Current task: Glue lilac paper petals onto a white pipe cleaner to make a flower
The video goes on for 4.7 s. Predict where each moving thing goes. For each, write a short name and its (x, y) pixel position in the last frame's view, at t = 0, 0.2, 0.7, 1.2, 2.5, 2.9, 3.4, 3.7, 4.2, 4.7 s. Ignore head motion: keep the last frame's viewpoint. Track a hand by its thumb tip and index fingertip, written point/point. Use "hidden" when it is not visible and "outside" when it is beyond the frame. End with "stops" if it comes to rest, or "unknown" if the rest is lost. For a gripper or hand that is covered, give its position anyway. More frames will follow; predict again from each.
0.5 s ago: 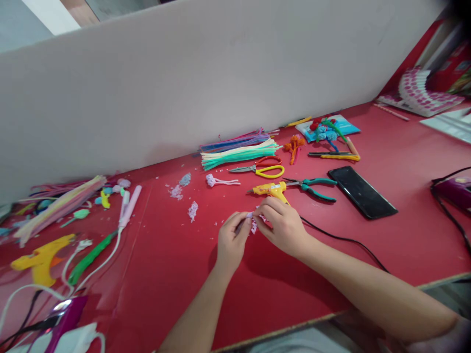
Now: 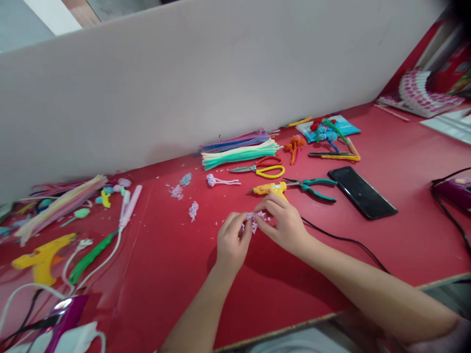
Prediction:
pale lilac pipe cleaner flower: (249, 217) (249, 217) (249, 217) (250, 218) (251, 217) (233, 227) stops
yellow hot glue gun: (272, 189) (272, 189) (272, 189) (272, 189) (272, 189) (272, 189) (273, 190) (268, 176) (263, 201) (261, 206)
left hand: (250, 222)/(253, 219) (250, 223)/(253, 218) (248, 223)/(247, 212) (249, 224)/(249, 217) (249, 226)/(252, 219) (238, 213)/(236, 213) (233, 212)/(231, 213) stops
right hand: (258, 215)/(256, 215) (257, 216)/(256, 217) (258, 215)/(256, 216) (260, 214)/(257, 215) (257, 217)/(256, 218) (272, 197)/(277, 198) (277, 195)/(286, 199) (275, 189)/(276, 190) (260, 212)/(261, 218) (257, 214)/(250, 211)

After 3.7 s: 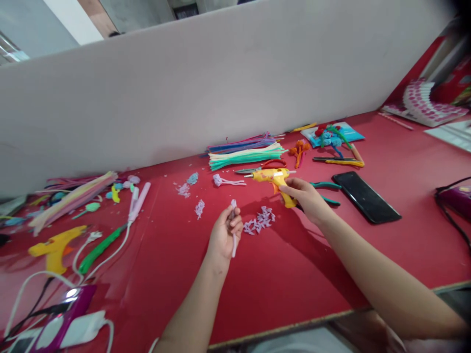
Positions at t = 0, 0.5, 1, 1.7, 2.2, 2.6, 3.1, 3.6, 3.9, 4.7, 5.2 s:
yellow hot glue gun: (274, 176) (270, 199) (267, 204) (267, 203) (268, 204) (267, 204) (264, 211) (274, 187) (275, 191) stops
left hand: (234, 208)/(233, 210) (234, 208)/(233, 207) (235, 209)/(235, 210) (235, 210)/(235, 210) (235, 210)/(235, 211) (235, 211)/(235, 211) (234, 208)/(233, 210) (235, 208)/(236, 207) (239, 209)/(240, 209) stops
right hand: (281, 189)/(281, 191) (265, 210)/(266, 216) (262, 212)/(255, 210) (262, 211)/(270, 220) (262, 210)/(270, 220) (262, 211)/(267, 218) (259, 219)/(264, 221) (278, 200)/(283, 203) (279, 199)/(286, 199) (260, 229)/(259, 229) (263, 217)/(259, 219)

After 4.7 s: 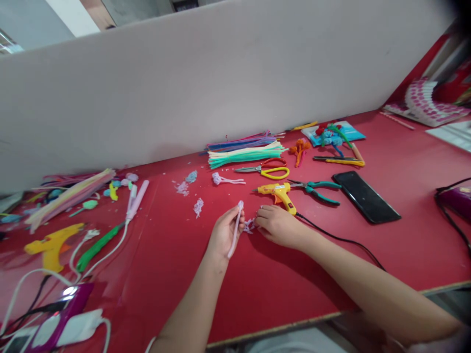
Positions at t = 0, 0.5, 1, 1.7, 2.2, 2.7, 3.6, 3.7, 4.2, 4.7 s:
pale lilac pipe cleaner flower: (237, 227) (238, 227) (246, 233) (247, 232) (249, 233) (249, 233) (248, 229) (251, 226) (257, 227) (259, 225)
left hand: (239, 209)/(241, 208) (242, 210)/(243, 210) (252, 216)/(254, 217) (254, 216)/(255, 218) (253, 217)/(253, 215) (253, 217)/(252, 216) (250, 213)/(252, 210) (250, 214)/(251, 210) (253, 225)/(254, 211) (253, 226)/(257, 215)
right hand: (260, 228)/(259, 228) (262, 216)/(258, 218) (258, 211)/(255, 214) (261, 211)/(259, 213) (260, 215)/(257, 213) (260, 216)/(256, 214) (261, 214)/(259, 215) (257, 217)/(254, 219) (259, 221)/(254, 224) (260, 223)/(253, 223)

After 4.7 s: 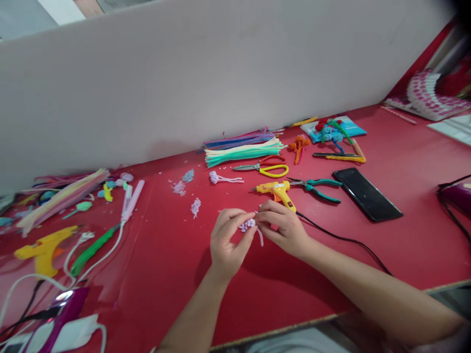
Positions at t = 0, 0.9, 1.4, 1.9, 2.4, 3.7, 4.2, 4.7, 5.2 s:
pale lilac pipe cleaner flower: (258, 227) (257, 226) (257, 226) (257, 227) (257, 235) (259, 241) stops
left hand: (252, 228)/(255, 216) (252, 226)/(256, 216) (253, 226)/(256, 218) (253, 224)/(255, 217) (253, 224)/(251, 221) (258, 221)/(258, 220) stops
right hand: (258, 224)/(252, 224) (259, 223)/(253, 225) (259, 224)/(253, 225) (259, 224)/(252, 225) (258, 225)/(257, 230) (262, 217)/(255, 212) stops

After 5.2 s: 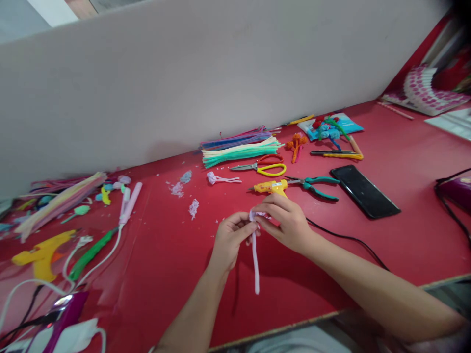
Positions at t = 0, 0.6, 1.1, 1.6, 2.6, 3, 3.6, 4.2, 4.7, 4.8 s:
pale lilac pipe cleaner flower: (254, 243) (255, 245) (255, 244) (245, 229) (233, 224) stops
yellow hot glue gun: (273, 186) (273, 186) (273, 186) (273, 188) (266, 202) (265, 203) stops
left hand: (258, 222)/(257, 222) (259, 225)/(259, 224) (258, 223)/(258, 222) (246, 214)/(251, 213) (232, 207)/(235, 208) stops
right hand: (260, 219)/(252, 214) (259, 217)/(254, 211) (260, 217)/(254, 212) (277, 198)/(285, 196) (261, 211)/(259, 217) (259, 212)/(253, 212) (258, 212)/(249, 206) (259, 214)/(247, 203) (258, 213)/(248, 208) (258, 214)/(250, 212)

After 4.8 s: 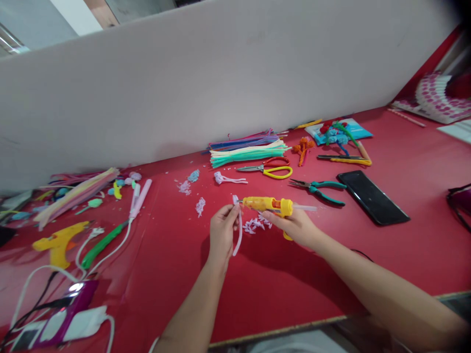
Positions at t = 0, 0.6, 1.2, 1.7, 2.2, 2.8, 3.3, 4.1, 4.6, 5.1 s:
pale lilac pipe cleaner flower: (240, 223) (240, 222) (243, 223) (243, 223) (252, 235) (256, 228) (253, 233) stops
yellow hot glue gun: (270, 205) (278, 189) stops
left hand: (240, 207)/(241, 211) (240, 206)/(243, 207) (243, 207)/(247, 208) (244, 208)/(248, 210) (259, 218)/(259, 228) (261, 221)/(260, 231) (261, 217)/(262, 224) stops
right hand: (264, 214)/(257, 211) (281, 200)/(277, 196) (274, 209)/(275, 208) (266, 222)/(264, 224) (269, 215)/(262, 204) (270, 215)/(263, 204) (265, 214)/(262, 212) stops

